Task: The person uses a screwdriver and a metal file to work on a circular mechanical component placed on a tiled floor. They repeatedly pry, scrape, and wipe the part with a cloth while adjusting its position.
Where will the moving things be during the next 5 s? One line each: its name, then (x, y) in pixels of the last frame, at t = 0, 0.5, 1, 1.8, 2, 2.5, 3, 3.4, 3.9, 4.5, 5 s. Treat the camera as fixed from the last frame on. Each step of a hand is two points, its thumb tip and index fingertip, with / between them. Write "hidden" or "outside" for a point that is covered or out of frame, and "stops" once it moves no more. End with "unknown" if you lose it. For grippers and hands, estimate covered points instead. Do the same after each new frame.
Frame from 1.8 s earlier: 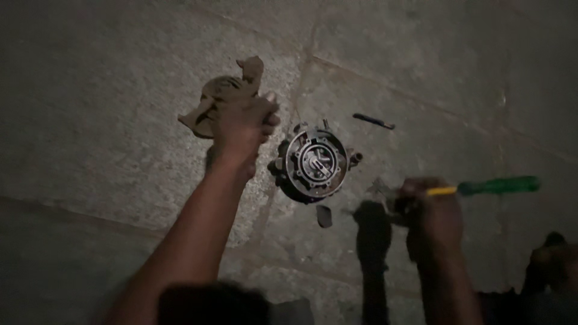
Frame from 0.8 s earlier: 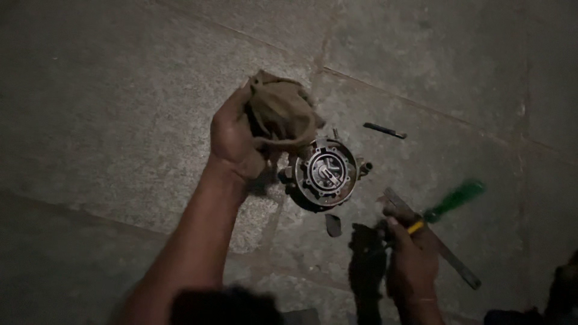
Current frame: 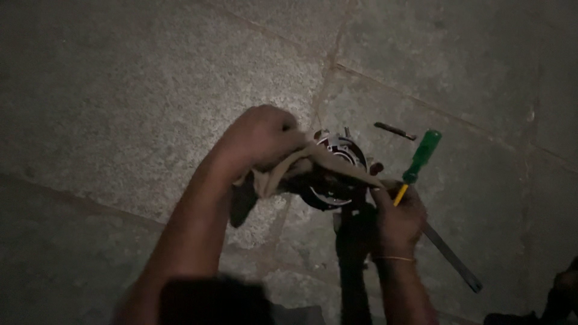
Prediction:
brown cloth rag: (294, 164) (243, 160) stops
green and yellow screwdriver: (406, 181) (366, 137) (437, 154) (390, 158) (379, 155) (420, 167) (376, 154) (398, 117) (396, 108) (362, 105) (332, 164)
circular metal housing: (334, 170) (334, 170) (334, 170) (334, 171) (336, 168) (336, 172) (337, 168) (336, 174) (337, 175) (332, 173) (321, 165)
left hand: (305, 141)/(295, 151) (340, 164)/(333, 152) (333, 159)/(328, 146) (325, 160)/(327, 133) (333, 164)/(332, 133) (330, 162)/(330, 136) (327, 153)/(329, 134) (326, 155)/(330, 135) (327, 158)/(330, 135) (316, 148)/(318, 134) (323, 145)/(327, 133)
right hand: (375, 189)/(381, 183) (348, 148)/(353, 148) (406, 161)/(407, 159) (358, 150)/(365, 147) (350, 149)/(357, 147) (387, 151)/(393, 154) (348, 149)/(360, 150) (361, 122)/(363, 129) (360, 118)/(364, 123) (337, 123)/(348, 115) (330, 153)/(331, 148)

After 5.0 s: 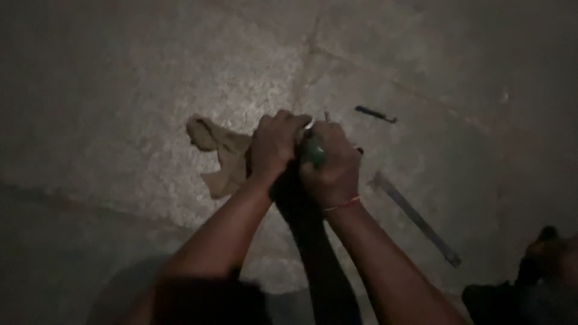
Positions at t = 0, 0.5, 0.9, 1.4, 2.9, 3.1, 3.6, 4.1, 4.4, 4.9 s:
brown cloth rag: (226, 152) (226, 149) (224, 148) (223, 146) (226, 136) (226, 136) (227, 136) (255, 158) (238, 116) (238, 116)
green and yellow screwdriver: (314, 149) (375, 107) (426, 159) (400, 151) (324, 176) (344, 188) (397, 205) (377, 198) stops
circular metal housing: (303, 149) (316, 160) (314, 157) (315, 154) (315, 150) (315, 153) (318, 151) (316, 146) stops
small dark sandpaper piece: hidden hidden hidden hidden hidden hidden (322, 206) (322, 206) (327, 206) (335, 205)
left hand: (306, 131)/(310, 119) (309, 143)/(311, 119) (311, 135)/(306, 125) (298, 113)/(297, 111) (305, 123)/(300, 113) (303, 128)/(301, 118) (305, 121)/(300, 114) (249, 100)/(247, 86) (271, 146)/(267, 110) (266, 117)/(258, 106)
right hand: (312, 138)/(313, 133) (341, 109)/(342, 117) (392, 144)/(388, 148) (366, 138)/(363, 137) (303, 160)/(312, 163) (327, 180)/(323, 171) (382, 210)/(380, 214) (340, 215)/(346, 200) (302, 218)/(306, 196) (310, 219)/(314, 200)

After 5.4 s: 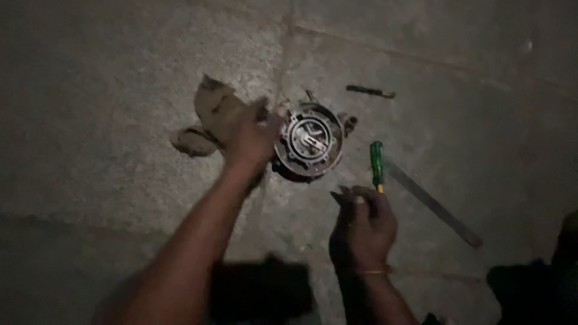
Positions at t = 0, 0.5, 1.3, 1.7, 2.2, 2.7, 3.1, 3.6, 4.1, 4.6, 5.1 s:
circular metal housing: (310, 138) (310, 142) (308, 137) (307, 137) (309, 138) (313, 136) (312, 135) (299, 135) (311, 124) (314, 130) (311, 130)
small dark sandpaper piece: (347, 192) (335, 145) (330, 138) (329, 124) (336, 130) (296, 118) (300, 120) (305, 93) (293, 97) (284, 108) (279, 125)
left hand: (283, 111)/(264, 101) (293, 118)/(283, 116) (291, 116)/(276, 101) (291, 116)/(276, 99) (294, 118)/(278, 101) (287, 116)/(283, 106) (288, 115)/(284, 102) (288, 113)/(285, 95) (285, 112)/(293, 98) (283, 105)/(293, 94) (280, 109)/(290, 99)
right hand: (358, 198)/(354, 191) (336, 160)/(334, 141) (293, 178)/(332, 137) (289, 175)/(328, 130) (297, 174)/(335, 136) (271, 170)/(296, 124) (273, 169)/(302, 118) (274, 145)/(304, 100) (269, 146)/(292, 100) (258, 168)/(285, 114) (258, 178)/(279, 132)

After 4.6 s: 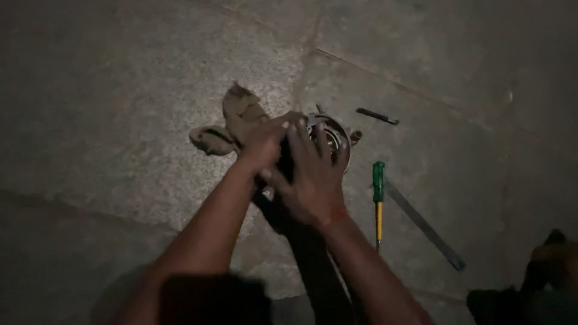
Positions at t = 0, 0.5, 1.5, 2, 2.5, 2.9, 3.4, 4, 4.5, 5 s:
small dark sandpaper piece: (297, 120) (292, 135) (292, 145) (308, 170) (341, 167) (348, 158) (351, 132) (326, 106) (311, 106) (343, 107)
left hand: (291, 118)/(300, 109) (288, 121)/(297, 113) (289, 121)/(303, 117) (290, 119)/(299, 116) (288, 120)/(301, 116) (285, 122)/(297, 120) (290, 121)/(303, 118) (291, 121)/(298, 117) (291, 124)/(303, 115) (294, 123)/(309, 126)
right hand: (263, 174)/(295, 126) (263, 183)/(288, 142) (258, 210)/(292, 158) (269, 227)/(308, 176) (299, 198)/(342, 164) (308, 187)/(345, 157) (315, 163)/(348, 134) (298, 135)/(323, 110) (300, 117)/(311, 105) (344, 102)/(347, 102)

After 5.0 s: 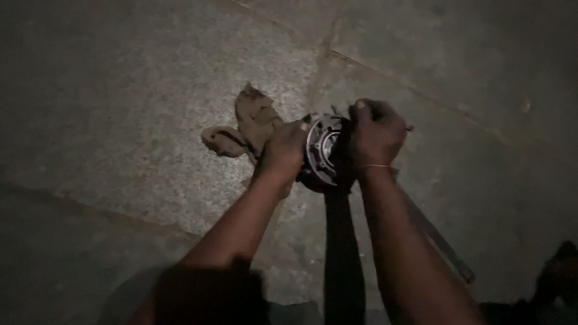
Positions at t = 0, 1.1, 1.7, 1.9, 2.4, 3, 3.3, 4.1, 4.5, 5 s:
small dark sandpaper piece: (355, 110) (327, 116) (328, 116) (323, 119) (316, 126) (325, 143) (338, 117) (328, 123) (328, 119) (329, 112)
right hand: (356, 106)/(359, 105) (281, 169)/(319, 121) (279, 166)/(321, 120) (276, 164)/(319, 115) (276, 181)/(313, 133) (321, 148)/(329, 137) (337, 125)/(342, 120) (311, 151)/(327, 126) (298, 155)/(325, 118) (297, 153)/(327, 118)

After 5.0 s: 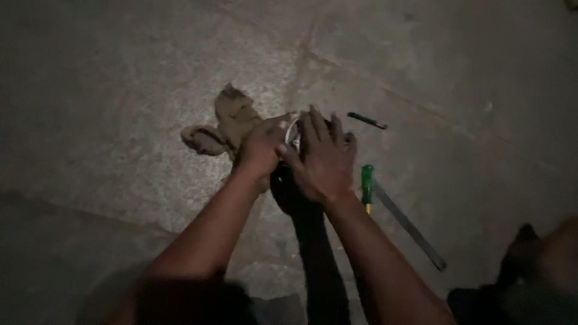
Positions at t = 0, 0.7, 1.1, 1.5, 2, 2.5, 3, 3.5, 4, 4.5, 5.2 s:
small dark sandpaper piece: (309, 112) (307, 111) (305, 119) (302, 122) (305, 147) (306, 116) (302, 143) (316, 115) (340, 150) (339, 145) (309, 151)
left hand: (286, 124)/(294, 120) (282, 124)/(289, 126) (284, 124)/(290, 123) (285, 121)/(294, 120) (283, 120)/(289, 118) (282, 124)/(290, 127) (284, 121)/(288, 121) (281, 131)/(289, 131) (283, 121)/(289, 124) stops
right hand: (279, 152)/(307, 118) (270, 152)/(305, 117) (270, 169)/(303, 128) (265, 176)/(304, 130) (265, 187)/(299, 135) (264, 177)/(304, 129) (261, 195)/(297, 135) (276, 163)/(312, 122) (301, 191)/(339, 146) (296, 188)/(338, 148) (276, 211)/(310, 155)

